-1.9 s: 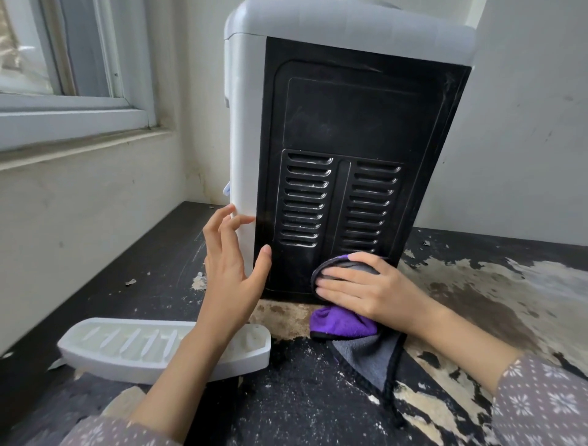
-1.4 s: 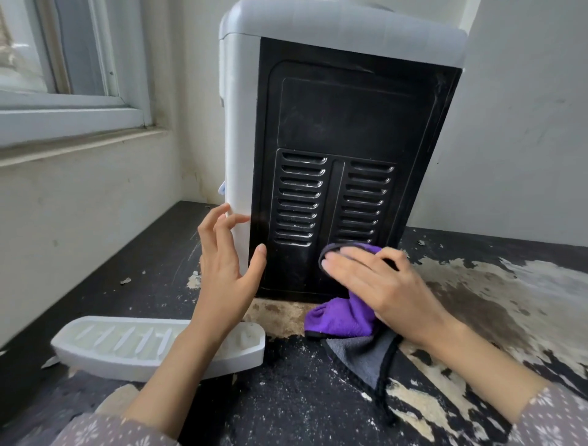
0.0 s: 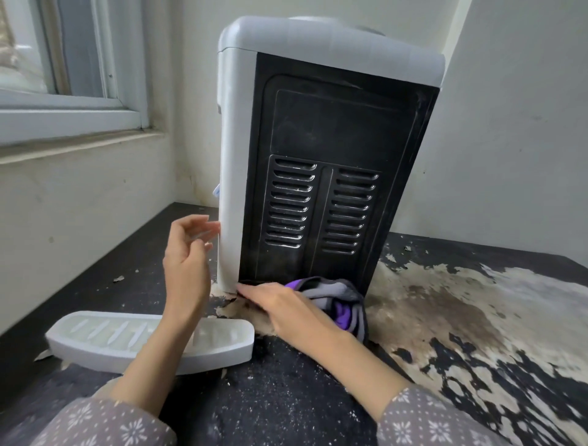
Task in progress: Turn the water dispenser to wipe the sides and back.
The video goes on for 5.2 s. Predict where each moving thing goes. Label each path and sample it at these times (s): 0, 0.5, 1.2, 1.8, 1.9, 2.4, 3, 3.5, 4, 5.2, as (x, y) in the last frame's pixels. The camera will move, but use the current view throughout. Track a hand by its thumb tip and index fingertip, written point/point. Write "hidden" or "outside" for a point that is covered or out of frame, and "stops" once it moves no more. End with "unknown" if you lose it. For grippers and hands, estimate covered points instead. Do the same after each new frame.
purple and grey cloth: (331, 305) (337, 290) (324, 298) (319, 269) (322, 249) (310, 307) (302, 217) (290, 299) (320, 274) (319, 288)
left hand: (199, 245)/(210, 220) (208, 264)/(220, 236) (209, 264)/(216, 238) (208, 260)/(216, 237) (209, 259)/(217, 237) (211, 258)/(217, 237) (209, 232)/(224, 238) (193, 227)/(221, 236) (213, 233)/(223, 233) (214, 235)/(224, 236)
right hand: (260, 311)/(234, 285) (286, 258)/(277, 216) (291, 242)/(257, 232) (278, 198)/(260, 208) (286, 170)/(261, 176) (265, 284)/(261, 297) (296, 158)/(281, 90) (280, 276)/(254, 276) (339, 220)/(292, 179) (341, 226)/(305, 181)

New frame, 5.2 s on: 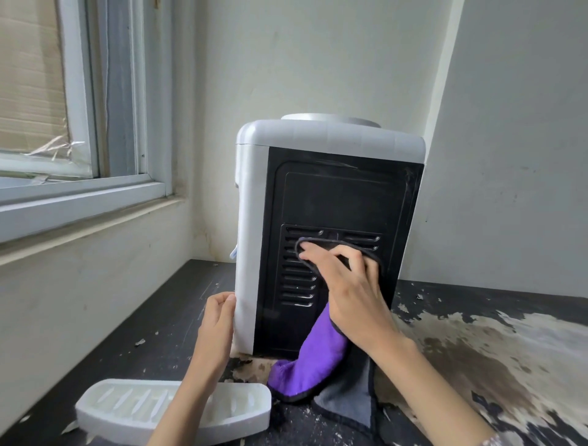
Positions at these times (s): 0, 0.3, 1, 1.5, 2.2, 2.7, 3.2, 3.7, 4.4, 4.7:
purple and grey cloth: (333, 349) (318, 353) (319, 358) (319, 358) (316, 365) (322, 367) (326, 363) (326, 368) (312, 371) (308, 376)
right hand: (349, 286)/(313, 246) (330, 290)/(302, 248) (333, 292)/(301, 260) (344, 293)/(309, 258) (338, 299)/(295, 264) (353, 313)/(310, 277) (346, 301)/(307, 266) (356, 323)/(314, 291) (334, 323)/(301, 287) (326, 335)/(285, 299)

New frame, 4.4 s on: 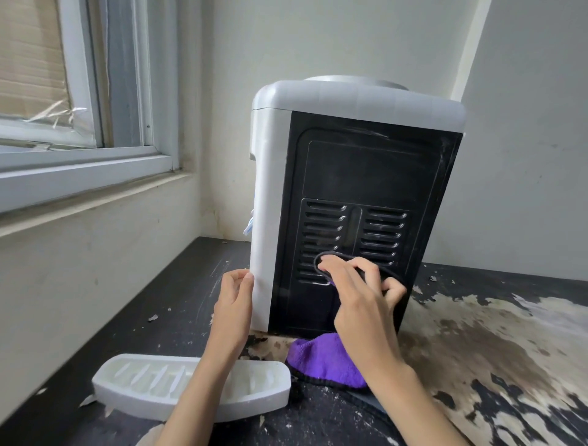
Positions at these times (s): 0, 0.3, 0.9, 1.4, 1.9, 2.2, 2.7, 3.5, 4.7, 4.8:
purple and grey cloth: (333, 351) (328, 357) (330, 354) (326, 356) (318, 356) (320, 358) (323, 356) (325, 357) (338, 339) (335, 332)
left hand: (248, 275)/(255, 275) (252, 273)/(257, 275) (248, 274)/(255, 273) (252, 273)/(255, 274) (252, 275)/(256, 276) (251, 276)/(256, 276) (250, 273)/(254, 276) (248, 272)/(255, 275) (325, 312)/(322, 314) (309, 297)/(309, 304)
right hand: (355, 303)/(321, 266) (346, 316)/(304, 278) (361, 322)/(324, 280) (362, 324)/(322, 287) (347, 327)/(308, 284) (351, 334)/(310, 298) (358, 335)/(325, 293) (347, 323)/(314, 299) (348, 283)/(345, 291) (335, 295)/(341, 283)

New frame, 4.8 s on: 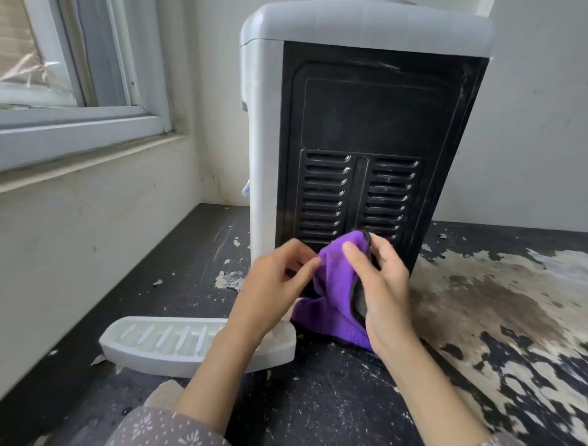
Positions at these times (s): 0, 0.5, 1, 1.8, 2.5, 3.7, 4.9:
purple and grey cloth: (340, 290) (321, 308) (324, 307) (335, 306) (351, 300) (347, 290) (348, 267)
left hand: (313, 255)/(312, 262) (260, 245)/(256, 226) (257, 245)/(256, 230) stops
right hand: (340, 253)/(346, 240) (339, 279)/(318, 251) (338, 268)/(311, 242) (346, 263)/(320, 232) (365, 241)/(336, 218) (356, 204)/(331, 191) (370, 187)/(338, 160)

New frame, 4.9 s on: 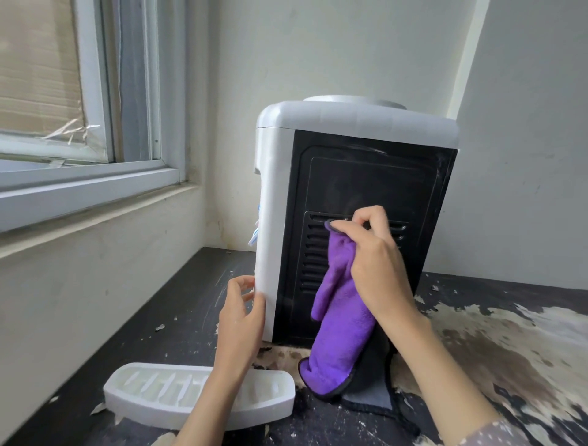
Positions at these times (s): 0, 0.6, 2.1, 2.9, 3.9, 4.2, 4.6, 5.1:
purple and grey cloth: (345, 317) (340, 328) (384, 313) (414, 326) (422, 334) (422, 302) (390, 298) (357, 286)
left hand: (259, 291)/(258, 278) (259, 290)/(257, 278) (254, 283)/(262, 281) (269, 287)/(263, 272) (266, 280)/(271, 261) (274, 279)/(269, 262) (270, 280)/(270, 260) (253, 271)/(271, 257)
right hand: (364, 244)/(336, 219) (350, 261)/(323, 241) (352, 202)/(367, 177) (449, 247)/(461, 204) (432, 268)/(406, 229) (364, 244)/(339, 215) (379, 205)/(403, 162) (306, 244)/(293, 199)

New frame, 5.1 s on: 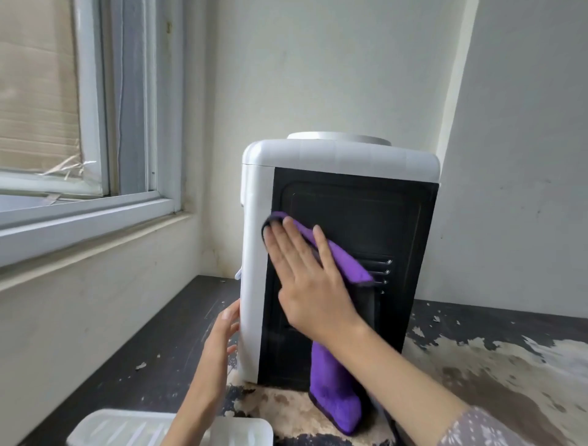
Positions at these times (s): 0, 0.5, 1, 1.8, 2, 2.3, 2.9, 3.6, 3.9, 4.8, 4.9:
purple and grey cloth: (340, 326) (329, 385) (342, 383) (384, 379) (379, 394) (418, 367) (420, 399) (413, 393) (424, 402) (421, 397) (422, 395)
white and black water dispenser: (331, 257) (331, 257) (331, 257) (331, 257) (331, 257) (331, 257) (331, 257) (331, 257) (325, 256) (282, 245) (278, 243)
left hand: (229, 312)/(253, 293) (230, 309)/(253, 298) (240, 307)/(251, 294) (298, 331)/(287, 280) (318, 338)/(301, 282) (344, 337)/(304, 279) (344, 338)/(304, 281) (383, 320)/(341, 269) (420, 329)/(356, 277) (279, 334)/(233, 256) (272, 333)/(229, 255)
right hand: (287, 281)/(273, 235) (292, 353)/(267, 340) (318, 382)/(292, 375) (358, 322)/(331, 303) (363, 383)/(337, 376) (432, 297)/(398, 273) (424, 348)/(389, 338) (403, 402)/(383, 407) (427, 396)/(413, 414) (409, 354)/(396, 361) (387, 327)/(374, 321)

